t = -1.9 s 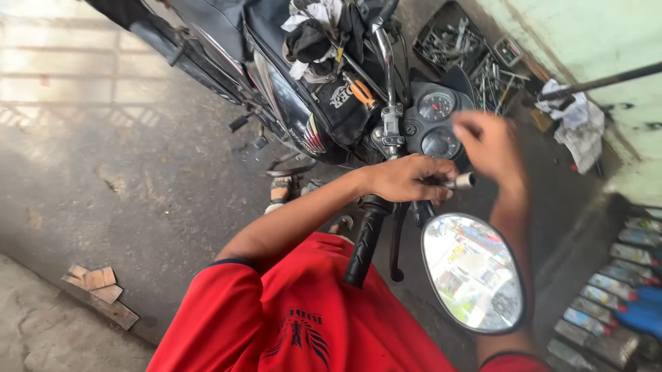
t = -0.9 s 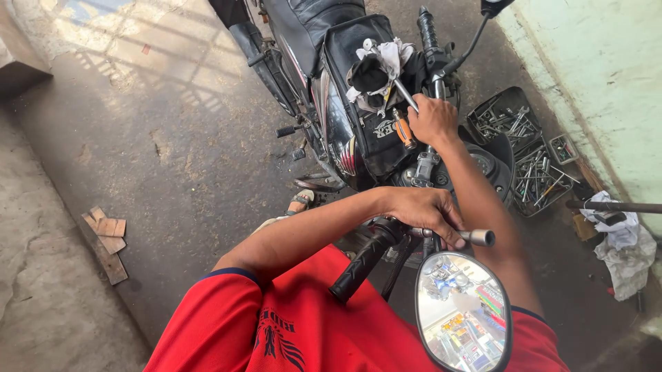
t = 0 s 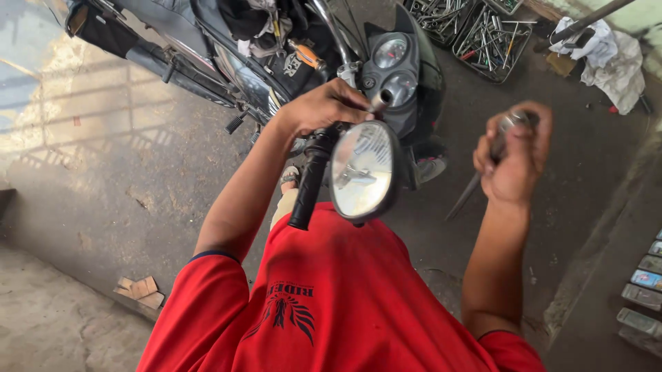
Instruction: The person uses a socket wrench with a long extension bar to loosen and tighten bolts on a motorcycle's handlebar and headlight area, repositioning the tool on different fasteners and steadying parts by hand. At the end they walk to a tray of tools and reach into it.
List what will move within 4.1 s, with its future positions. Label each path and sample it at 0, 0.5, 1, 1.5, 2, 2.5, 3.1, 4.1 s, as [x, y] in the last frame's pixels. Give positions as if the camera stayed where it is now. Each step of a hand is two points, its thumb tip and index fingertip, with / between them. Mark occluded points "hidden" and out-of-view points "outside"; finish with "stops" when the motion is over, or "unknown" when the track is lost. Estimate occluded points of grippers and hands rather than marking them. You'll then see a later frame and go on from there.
steel sliding T-handle wrench bar: [490, 165] [473, 237] [461, 152] [379, 69] [364, 72] [396, 104] [373, 73] [412, 111]
steel socket extension bar: [378, 103] [365, 92] [372, 112] [373, 123] [373, 128] [374, 131] [375, 138] [381, 146]
motorcycle handlebar with mirror and gauges: [349, 74] [361, 73] [368, 82] [351, 85] [341, 84] [327, 87] [322, 77] [325, 89]
left hand: [369, 119]/[372, 120] [358, 109]/[363, 109] [366, 129]/[369, 130] [369, 138]/[375, 134] [371, 139]/[376, 137] [375, 140]/[376, 144] [383, 127]/[383, 165] [392, 145]/[397, 150]
right hand: [516, 125]/[520, 111] [476, 221]/[465, 223] [445, 154]/[442, 148] [382, 89]/[388, 77] [373, 96]/[378, 85] [378, 95]/[389, 87] [380, 105]/[397, 100] [413, 125]/[438, 74]

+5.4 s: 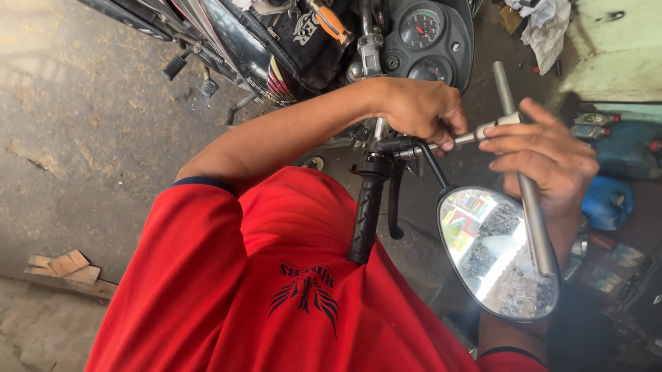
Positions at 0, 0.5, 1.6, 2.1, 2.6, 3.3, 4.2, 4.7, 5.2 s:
steel sliding T-handle wrench bar: [522, 167] [638, 132] outside outside outside outside stops
steel socket extension bar: [443, 145] [449, 140] [475, 74] [471, 77] [474, 100] [468, 88] [444, 79] [441, 89] [445, 106]
motorcycle handlebar with mirror and gauges: [370, 57] [365, 56] [400, 27] [400, 25] [398, 36] [396, 30] [372, 23] [368, 37] [376, 38]
left hand: [449, 151]/[450, 150] [445, 147]/[442, 146] [473, 89]/[463, 91] [471, 92]/[463, 92] [471, 112]/[467, 111] [459, 98]/[457, 97] [438, 51]/[444, 55] [436, 75]/[438, 89] [433, 96]/[439, 100]
right hand: [496, 155]/[498, 167] [638, 105]/[639, 96] outside outside outside [476, 86]/[476, 77] [502, 56]/[484, 64] [502, 47]/[470, 72] [497, 66]/[479, 99]

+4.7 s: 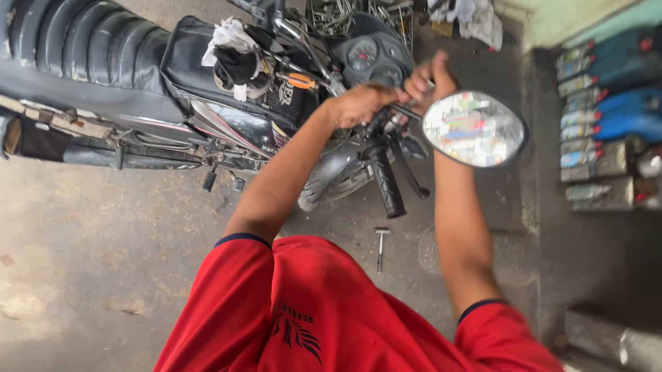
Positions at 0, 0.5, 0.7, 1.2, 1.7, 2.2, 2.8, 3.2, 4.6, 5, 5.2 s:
steel sliding T-handle wrench bar: [296, 67] [296, 67] [296, 67] [296, 67] [296, 67] [296, 67] [299, 65] [293, 22] [408, 77] [415, 79] [408, 91]
steel socket extension bar: [412, 103] [418, 113] [414, 117] [418, 103] [415, 114] [411, 122] [421, 121] [418, 122] [401, 128] stops
motorcycle handlebar with mirror and gauges: [337, 88] [343, 86] [338, 86] [339, 85] [340, 84] [339, 86] [345, 95] [336, 86] [323, 102] [330, 104] [330, 104]
left hand: [402, 94]/[410, 104] [406, 110]/[414, 111] [406, 109]/[413, 115] [404, 111]/[411, 120] [392, 120]/[409, 113] [403, 123]/[415, 125] [415, 134]/[415, 142] [398, 137]/[409, 146] [382, 144]/[394, 151] [384, 60]/[433, 47] [400, 83]/[427, 79]
right hand: [445, 53]/[428, 81] [444, 66]/[445, 97] [465, 63]/[444, 81] [465, 63]/[436, 88] [441, 82]/[440, 107] [472, 80]/[451, 114] [322, 86]/[316, 76] [350, 65]/[356, 62] [415, 100]/[424, 99] [434, 124]/[433, 102] [432, 127]/[426, 102]

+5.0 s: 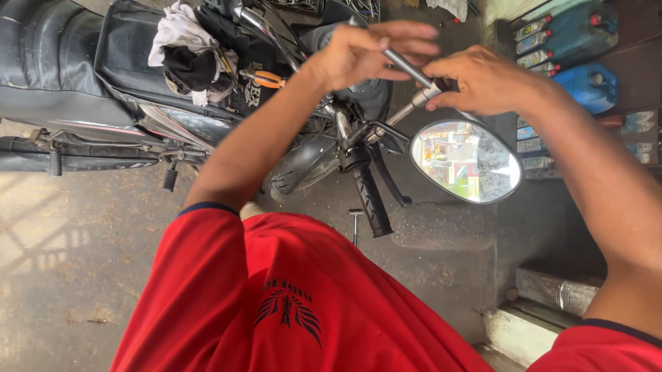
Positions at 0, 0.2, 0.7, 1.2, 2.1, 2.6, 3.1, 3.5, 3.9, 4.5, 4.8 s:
steel sliding T-handle wrench bar: [419, 76] [411, 90] [426, 91] [445, 100] [458, 95] [452, 75] [435, 67] [433, 97] [434, 130] [431, 114] [448, 118]
steel socket extension bar: [400, 114] [399, 115] [400, 111] [406, 113] [412, 117] [410, 113] [406, 108] [413, 135] [414, 146] stops
left hand: [382, 49]/[432, 32] [398, 75]/[427, 70] [471, 150]/[487, 122] [392, 105]/[393, 54] [429, 98]/[432, 107] [425, 76]/[429, 100] [426, 70]/[429, 89] [427, 111]/[431, 123] [416, 138]/[422, 143] [423, 150]/[432, 156] [419, 148]/[431, 157]
right hand: [429, 113]/[427, 88] [426, 116]/[420, 89] [419, 110]/[399, 86] [445, 107]/[415, 94] [419, 103]/[397, 78] [428, 99]/[388, 68] [423, 97]/[405, 50] [431, 125]/[437, 106] [425, 124]/[440, 122] [436, 123]/[446, 118] [431, 121]/[448, 120]

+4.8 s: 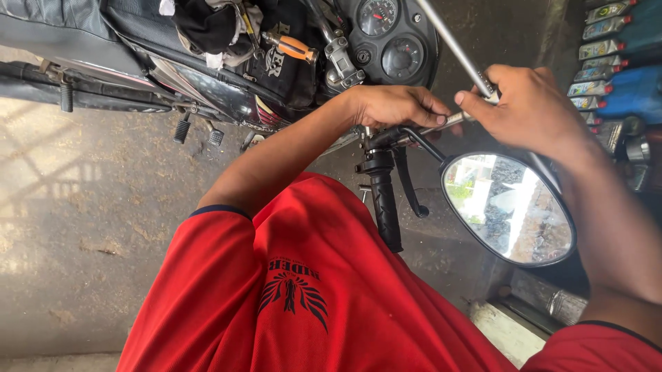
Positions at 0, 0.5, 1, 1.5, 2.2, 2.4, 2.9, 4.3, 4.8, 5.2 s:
steel sliding T-handle wrench bar: [488, 91] [460, 113] [462, 87] [484, 72] [457, 109] [457, 106] [437, 39] [362, 97] [331, 147] [349, 131]
steel socket extension bar: [437, 126] [439, 127] [435, 125] [444, 118] [431, 125] [427, 120] [416, 103] [348, 121] [311, 146] [309, 145]
motorcycle handlebar with mirror and gauges: [341, 64] [341, 64] [341, 64] [341, 64] [341, 64] [341, 64] [348, 46] [378, 73] [355, 75] [347, 71]
left hand: [445, 126]/[457, 138] [438, 118]/[449, 133] [444, 121]/[458, 136] [449, 109]/[455, 135] [442, 113]/[447, 129] [443, 122]/[449, 130] [385, 192]/[354, 139] [257, 173]/[237, 156] [250, 150]/[229, 164] [234, 162]/[227, 167]
right hand: [463, 96]/[482, 97] [456, 103]/[487, 99] [462, 97]/[480, 94] [468, 80]/[491, 100] [453, 101]/[480, 93] [452, 108]/[479, 88] [432, 89]/[449, 67] [376, 124]/[362, 117] [342, 133]/[323, 135] [356, 147]/[355, 138]

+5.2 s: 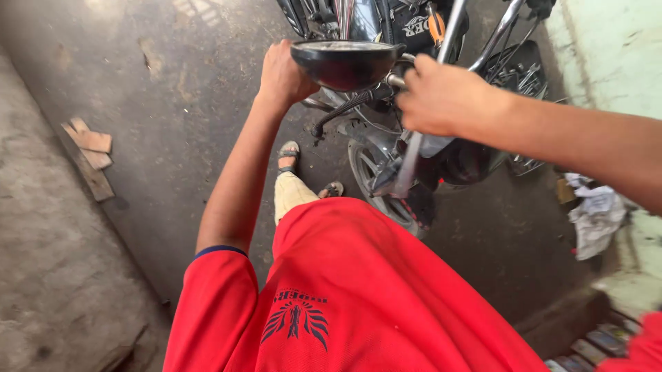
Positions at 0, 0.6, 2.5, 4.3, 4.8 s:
steel sliding T-handle wrench bar: [429, 98] [443, 103] hidden hidden hidden
steel socket extension bar: [396, 81] hidden [400, 95] [408, 87] [407, 94]
left hand: [312, 70]/[304, 67] [403, 125]/[409, 101] [399, 100]/[398, 88] [411, 94]/[406, 72] [408, 99]/[403, 80]
right hand: [422, 114]/[426, 109] [417, 138]/[416, 122] unknown

